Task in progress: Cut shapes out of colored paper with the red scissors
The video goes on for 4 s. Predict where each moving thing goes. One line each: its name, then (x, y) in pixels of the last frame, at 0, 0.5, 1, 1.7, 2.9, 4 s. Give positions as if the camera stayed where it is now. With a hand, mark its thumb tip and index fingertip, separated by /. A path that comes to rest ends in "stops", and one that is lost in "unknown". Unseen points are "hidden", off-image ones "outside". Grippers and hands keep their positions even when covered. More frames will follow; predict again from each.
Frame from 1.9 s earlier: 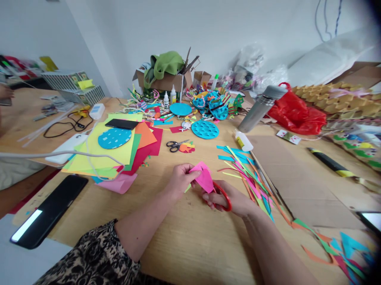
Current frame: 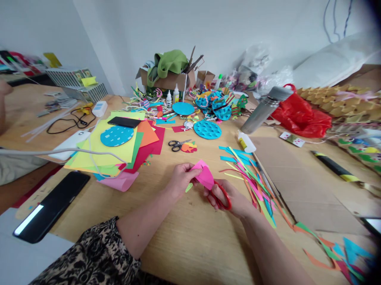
right hand: (210, 184)/(207, 197) (209, 184)/(207, 196) (208, 186)/(205, 196) (206, 185)/(206, 195) (203, 190)/(209, 195) (204, 191)/(208, 195)

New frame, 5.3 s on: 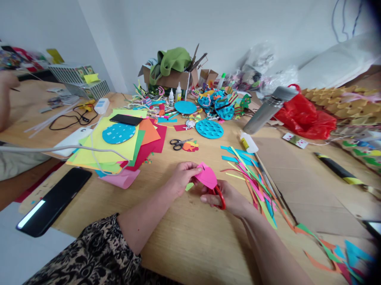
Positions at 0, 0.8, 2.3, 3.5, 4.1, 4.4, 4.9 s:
bright pink paper piece: (207, 177) (206, 178) (206, 180) (206, 181) (206, 180) (203, 178) (196, 170)
right hand: (199, 203)/(203, 195) (200, 200)/(199, 193) (205, 203)/(209, 195) (203, 200)/(205, 194) (203, 199)/(205, 194) (203, 197)/(206, 193) (199, 192)/(211, 193)

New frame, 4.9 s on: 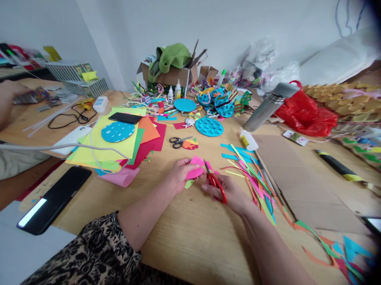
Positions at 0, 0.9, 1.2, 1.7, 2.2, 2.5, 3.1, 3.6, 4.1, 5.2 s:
bright pink paper piece: (196, 168) (195, 166) (195, 165) (210, 161) (200, 167) (195, 169) (194, 171) (193, 172) (192, 172) (200, 160)
left hand: (203, 166)/(201, 164) (202, 164)/(199, 165) (202, 165)/(198, 166) (193, 156)/(210, 163) (201, 158)/(208, 164) (207, 166)/(204, 167) (205, 171)/(203, 172) (206, 173)/(203, 174) (206, 173)/(202, 175) (197, 154)/(206, 164)
right hand: (199, 189)/(210, 191) (209, 176)/(206, 191) (206, 178)/(209, 192) (213, 170)/(209, 185) (205, 175)/(215, 187) (200, 179)/(212, 190) (205, 181)/(209, 196) (205, 183)/(210, 197) (206, 185)/(211, 199) (213, 170)/(211, 187)

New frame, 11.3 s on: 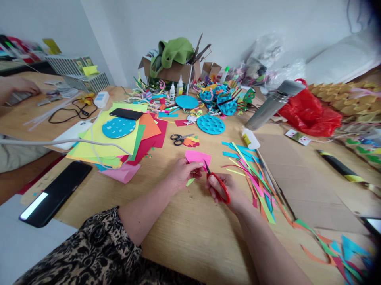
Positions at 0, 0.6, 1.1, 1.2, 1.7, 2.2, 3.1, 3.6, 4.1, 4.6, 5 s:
bright pink paper piece: (198, 159) (198, 161) (201, 171) (201, 172) stops
left hand: (205, 164)/(202, 167) (203, 161)/(196, 160) (208, 167)/(204, 166) (208, 166)/(205, 167) (208, 167)/(205, 169) (208, 167)/(205, 169) (207, 166)/(202, 170) (207, 166)/(202, 170) stops
right hand: (205, 176)/(208, 190) (211, 172)/(208, 188) (213, 172)/(207, 188) (213, 172)/(207, 189) (212, 174)/(207, 190) (212, 176)/(208, 190) (208, 179)/(209, 190) stops

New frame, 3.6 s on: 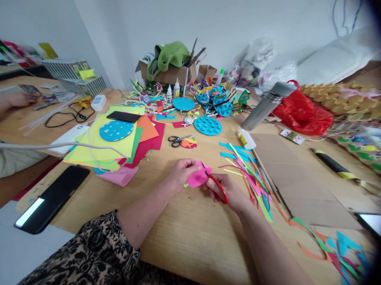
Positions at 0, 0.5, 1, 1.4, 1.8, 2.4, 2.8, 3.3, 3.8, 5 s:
bright pink paper piece: (198, 175) (199, 176) (198, 176) (197, 175) (196, 176) (195, 178) (195, 178) (198, 170) (199, 165) (192, 159)
left hand: (204, 167)/(199, 171) (205, 168)/(200, 171) (205, 168)/(200, 171) (205, 169)/(202, 170) (207, 170)/(203, 169) (206, 173)/(203, 173) (206, 173)/(202, 173) (206, 173)/(202, 169) (196, 153)/(204, 162) (202, 165)/(198, 166)
right hand: (204, 181)/(209, 191) (203, 181)/(209, 191) (203, 180)/(209, 191) (204, 179)/(209, 191) (205, 180)/(209, 191) (207, 186)/(209, 193) (207, 186)/(211, 194) (208, 180)/(213, 191) (209, 171)/(209, 184) (199, 177)/(204, 189)

